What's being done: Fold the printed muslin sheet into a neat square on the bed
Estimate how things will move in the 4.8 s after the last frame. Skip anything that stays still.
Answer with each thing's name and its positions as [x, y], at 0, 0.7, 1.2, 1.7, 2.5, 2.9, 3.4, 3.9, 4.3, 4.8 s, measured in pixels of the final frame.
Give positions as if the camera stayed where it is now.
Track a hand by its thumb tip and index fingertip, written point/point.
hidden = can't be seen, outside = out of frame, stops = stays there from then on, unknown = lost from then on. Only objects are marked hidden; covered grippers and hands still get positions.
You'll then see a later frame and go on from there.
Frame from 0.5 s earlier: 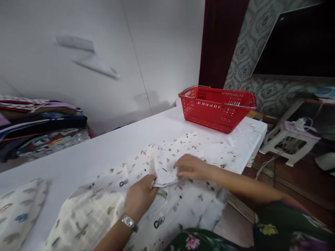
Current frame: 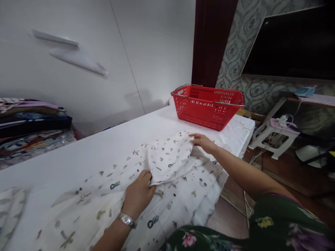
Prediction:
white printed muslin sheet: [154, 185] [156, 185] [155, 185] [156, 186] [155, 188] [156, 187] [155, 188] [157, 190] stops
right hand: [191, 141]/[189, 136] [198, 155]/[193, 147] [204, 165]/[195, 148] unknown

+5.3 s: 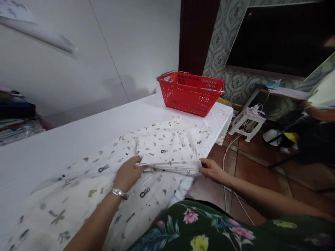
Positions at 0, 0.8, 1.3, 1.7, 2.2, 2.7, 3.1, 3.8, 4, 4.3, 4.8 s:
white printed muslin sheet: [148, 169] [147, 169] [147, 169] [147, 171] [146, 170] [145, 172] [146, 173] [145, 174] [146, 174] [145, 180] [115, 206]
left hand: [143, 164]/[142, 164] [142, 166]/[142, 165] [141, 166]/[142, 165] [140, 166]/[142, 165] [141, 165]/[143, 166] [141, 166]/[143, 165] [142, 165]/[143, 165] [142, 163]/[142, 162] [141, 162]/[141, 162] [143, 168]/[142, 163] [172, 198]/[166, 185]
right hand: [201, 172]/[198, 170] [196, 160]/[190, 160] [196, 162]/[194, 164] [196, 167]/[192, 166] [194, 158]/[194, 157] [195, 196]/[192, 196] [195, 207]/[188, 196] [193, 194]/[186, 189] [194, 191]/[186, 188] [198, 184]/[193, 182] [183, 180]/[181, 180]

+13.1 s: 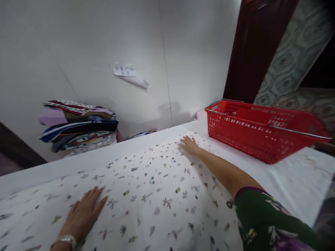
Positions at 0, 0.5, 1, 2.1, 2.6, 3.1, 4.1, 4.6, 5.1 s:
white printed muslin sheet: [144, 199] [150, 215] [148, 219] outside outside outside outside [116, 250] [117, 241]
left hand: [101, 203]/[102, 190] [104, 206]/[112, 197] outside/[151, 246] outside unknown
right hand: [182, 145]/[181, 140] [256, 189]/[251, 186] [258, 203]/[257, 192] unknown

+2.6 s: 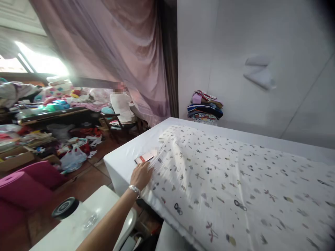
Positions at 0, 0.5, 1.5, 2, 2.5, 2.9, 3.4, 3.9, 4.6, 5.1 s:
white printed muslin sheet: [238, 192] [235, 185] [225, 173] [226, 171] [225, 169] [225, 176] [233, 186] [229, 185] [234, 187] [235, 186]
left hand: [151, 168]/[151, 163] [159, 154]/[159, 155] [166, 147]/[164, 146] [166, 142]/[165, 142] [166, 140]/[165, 143] [166, 139]/[165, 143] [163, 142]/[162, 142] unknown

